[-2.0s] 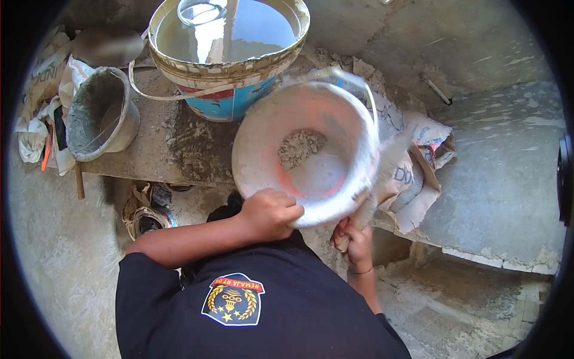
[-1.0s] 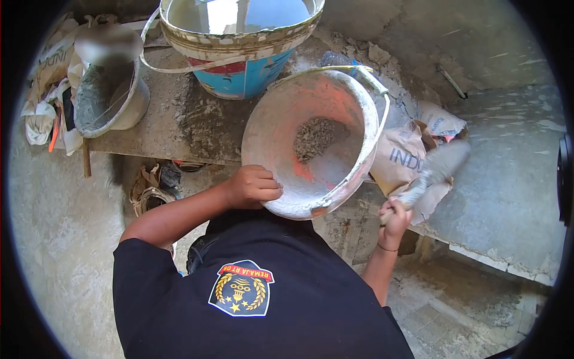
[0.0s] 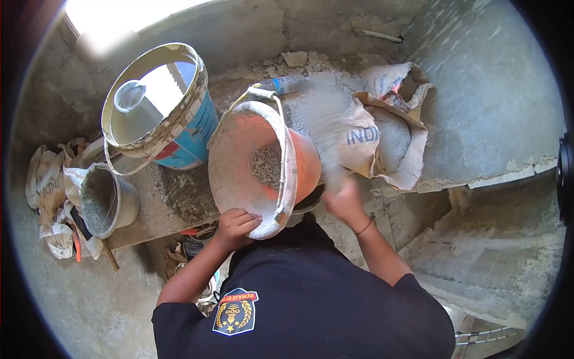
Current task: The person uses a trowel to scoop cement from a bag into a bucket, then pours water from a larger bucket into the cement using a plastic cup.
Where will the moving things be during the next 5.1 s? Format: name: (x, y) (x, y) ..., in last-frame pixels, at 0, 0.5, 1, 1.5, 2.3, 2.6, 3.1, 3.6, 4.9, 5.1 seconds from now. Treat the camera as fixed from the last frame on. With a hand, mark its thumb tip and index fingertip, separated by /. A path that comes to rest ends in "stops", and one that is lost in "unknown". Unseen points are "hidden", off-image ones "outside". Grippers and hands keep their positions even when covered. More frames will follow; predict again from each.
cement-stained orange bucket: (265, 167) (265, 164) (263, 167) (269, 149) (282, 136) (288, 151) (271, 164) (267, 157) (290, 94) (303, 63)
wooden-handled trowel: (328, 135) (335, 128) (370, 98) (345, 127) (358, 139) (353, 133) (349, 142) (331, 161) (358, 130) (370, 110)
left hand: (256, 231)/(259, 222) (264, 230)/(270, 220) (270, 225)/(270, 218) (268, 208)/(274, 198) (304, 189)/(304, 176) (290, 214)/(298, 203) (268, 227)/(268, 217) (266, 198)/(264, 203) (251, 121)/(255, 138) (258, 71)/(269, 92)
right hand: (328, 191)/(330, 181) (336, 177)/(339, 169) (347, 153)/(348, 149) (345, 179)/(344, 168) (357, 190)/(358, 180) (353, 185)/(354, 176) (353, 182)/(354, 173) (340, 195)/(336, 188) (357, 172)/(354, 164) (366, 148)/(365, 140)

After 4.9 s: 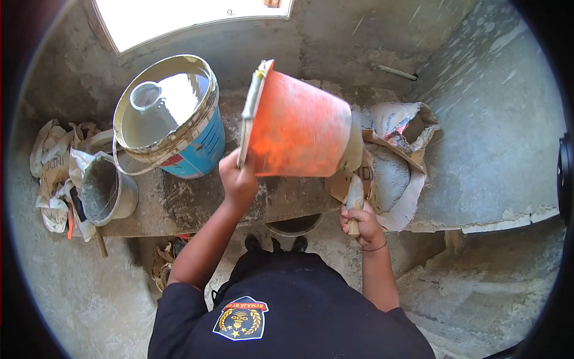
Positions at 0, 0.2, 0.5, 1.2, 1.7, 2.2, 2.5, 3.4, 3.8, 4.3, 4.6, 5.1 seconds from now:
cement-stained orange bucket: (296, 124) (313, 94) (353, 79) (268, 145) (277, 161) stops
wooden-handled trowel: (354, 171) (369, 152) (395, 138) (413, 157) (412, 155) (422, 176) (429, 186) (400, 152) (391, 158) (395, 160) (398, 160) (404, 162)
clear plastic bottle with blue label: (285, 111) (285, 111) (285, 111) (285, 111) (285, 111) (291, 115) (299, 102) (175, 193) (201, 181) (201, 171) stops
left hand: (251, 150)/(253, 166) (265, 102)/(272, 123) (322, 71)/(318, 87) (278, 174)/(280, 173) (316, 203)/(324, 165) (301, 120)/(297, 105) (313, 105)/(310, 91) (183, 195)/(165, 183) (212, 186)/(194, 176) (217, 188)/(177, 173) (258, 219)/(252, 189) (264, 203)/(278, 191)
right hand: (346, 211)/(345, 203) (360, 189)/(360, 180) (392, 164)/(387, 157) (410, 188)/(406, 179) (408, 187)/(405, 179) (413, 212)/(412, 203) (418, 216)/(417, 208) (390, 193)/(389, 179) (382, 198)/(382, 186) (386, 194)/(386, 184) (388, 195)/(387, 184) (393, 198)/(393, 188)

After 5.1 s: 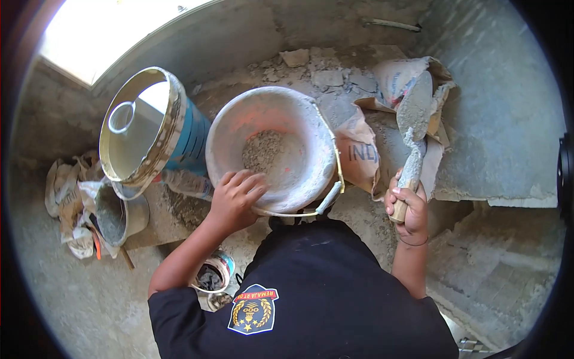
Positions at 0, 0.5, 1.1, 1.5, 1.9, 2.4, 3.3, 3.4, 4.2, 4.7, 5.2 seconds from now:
cement-stained orange bucket: (272, 151) (274, 150) (264, 51) (293, 47) (269, 50) (237, 67) (274, 135) (274, 135) (271, 121) (289, 76) (296, 76)
wooden-handled trowel: (411, 142) (417, 141) (430, 136) (439, 151) (435, 152) (422, 149) (399, 125) (397, 126) (399, 139) (385, 74) (438, 42)
left hand: (254, 205)/(265, 191) (263, 207)/(269, 202) (249, 72)/(246, 69) (259, 64)/(272, 54) (239, 73)/(254, 58) (202, 79)/(206, 66) (263, 192)/(265, 188) (261, 191)/(264, 187) (272, 176)/(274, 167) (225, 90)/(238, 81) (243, 83)/(255, 74)
right hand: (398, 189)/(399, 174) (404, 187)/(403, 174) (418, 186)/(416, 171) (426, 194)/(427, 181) (422, 195)/(422, 182) (410, 190)/(409, 177) (393, 176)/(392, 160) (390, 176)/(389, 160) (386, 192)/(388, 177) (379, 138)/(382, 124) (410, 91)/(415, 82)

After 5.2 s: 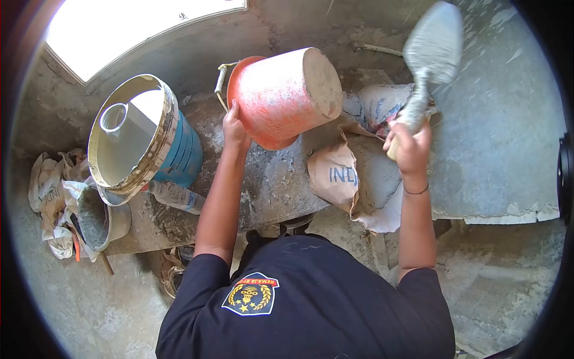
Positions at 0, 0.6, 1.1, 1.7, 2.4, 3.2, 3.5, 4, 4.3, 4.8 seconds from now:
cement-stained orange bucket: (284, 97) (292, 89) (306, 80) (310, 82) (311, 87) (311, 84) (312, 82) (322, 75) (314, 74) (249, 111)
wooden-handled trowel: (424, 76) (396, 84) (372, 82) (382, 83) (376, 70) (433, 86) (438, 84) (391, 74) (392, 76) (421, 119)
left hand: (234, 101)/(246, 93) (242, 92)/(256, 84) (256, 84)/(270, 77) (263, 81)/(276, 76) (262, 81)/(276, 77) (262, 83)/(275, 78) (263, 83)/(275, 77) (273, 71)/(284, 65) (265, 68)/(276, 64) (256, 155)/(256, 153)
right hand: (393, 121)/(398, 113) (379, 123)/(383, 117) (365, 129)/(366, 121) (364, 133)/(366, 125) (364, 115)/(368, 110) (398, 126)/(400, 117) (406, 117)/(408, 112) (389, 122)/(387, 113) (388, 119)/(389, 108) (405, 158)/(406, 143)

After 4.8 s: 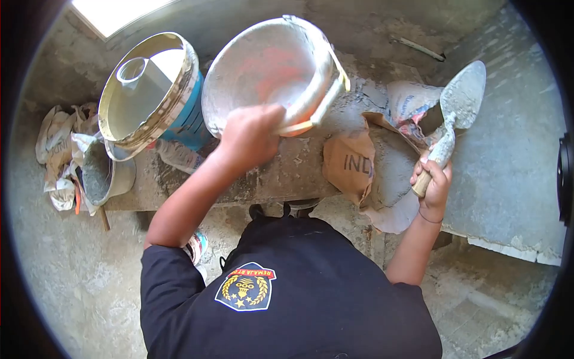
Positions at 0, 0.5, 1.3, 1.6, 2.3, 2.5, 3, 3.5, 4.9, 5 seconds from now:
cement-stained orange bucket: (272, 79) (276, 132) (279, 129) (282, 131) (277, 130) (276, 130) (281, 128) (269, 113) (353, 58) (345, 60)
wooden-handled trowel: (450, 124) (437, 133) (389, 120) (313, 132) (309, 130) (303, 128) (307, 129) (391, 84) (444, 83) (467, 88)
left hand: (273, 126)/(273, 124) (275, 193)/(276, 188) (278, 183)/(282, 180) (294, 192)/(294, 188) (292, 185)/(291, 184) (293, 184)/(291, 184) (297, 183)/(294, 182) (279, 168)/(280, 163) (337, 104)/(335, 101) (337, 118)/(341, 113)
right hand: (427, 161)/(431, 145) (413, 175)/(418, 161) (383, 182)/(394, 164) (355, 165)/(359, 148) (334, 128)/(328, 123) (328, 129)/(323, 125) (334, 129)/(331, 125) (397, 131)/(400, 113) (458, 109)/(441, 98) (478, 115)/(459, 99)

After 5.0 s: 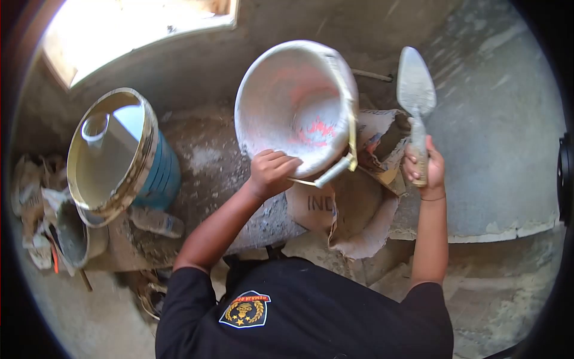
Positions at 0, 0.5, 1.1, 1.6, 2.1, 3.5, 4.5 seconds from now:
cement-stained orange bucket: (297, 109) (302, 117) (297, 118) (294, 111) (295, 100) (326, 108) (298, 91)
wooden-handled trowel: (417, 112) (431, 133) (401, 122) (421, 119) (411, 166) hidden (428, 155)
left hand: (295, 168)/(298, 163) (294, 182)/(297, 177) (293, 176)/(298, 170) (297, 172)/(299, 164) (313, 175)/(306, 160) (337, 177)/(338, 166) (257, 110)/(272, 99)
right hand: (429, 135)/(410, 123) (435, 150)/(422, 146) (412, 139)/(396, 140) (425, 136)/(408, 131) (423, 151)/(406, 146) (425, 162)/(404, 157) (439, 172)/(419, 172)

